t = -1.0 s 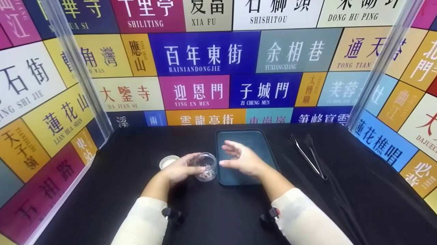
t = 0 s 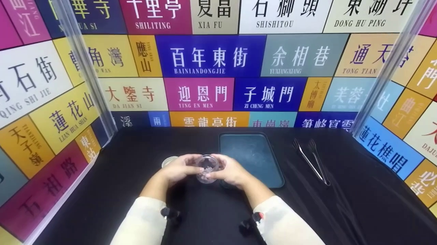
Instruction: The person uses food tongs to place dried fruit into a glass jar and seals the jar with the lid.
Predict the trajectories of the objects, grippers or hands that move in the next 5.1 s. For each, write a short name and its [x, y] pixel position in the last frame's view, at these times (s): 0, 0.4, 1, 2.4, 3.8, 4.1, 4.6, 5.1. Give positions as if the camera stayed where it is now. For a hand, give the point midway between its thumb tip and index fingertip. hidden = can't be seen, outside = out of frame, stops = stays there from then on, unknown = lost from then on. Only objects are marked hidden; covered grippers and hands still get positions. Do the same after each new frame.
clear glass jar: [208, 169] [207, 169] [207, 170] [207, 170] [209, 162] stops
white jar lid: [170, 162] [170, 162] [170, 162] [176, 160] [184, 155] [188, 152] [197, 155] [199, 157]
left hand: [207, 160] [197, 151] [183, 149] [181, 155] [190, 149] [195, 146] [204, 148] [207, 150]

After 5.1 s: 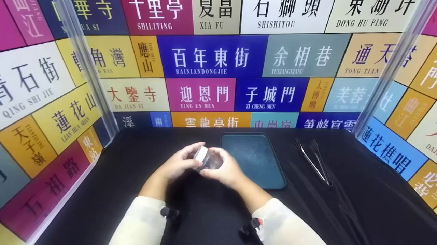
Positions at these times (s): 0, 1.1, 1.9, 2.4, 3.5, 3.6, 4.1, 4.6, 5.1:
right hand: [209, 157] [209, 159] [208, 160] [209, 160] [208, 160] [208, 159] [214, 149] [213, 152] [214, 158]

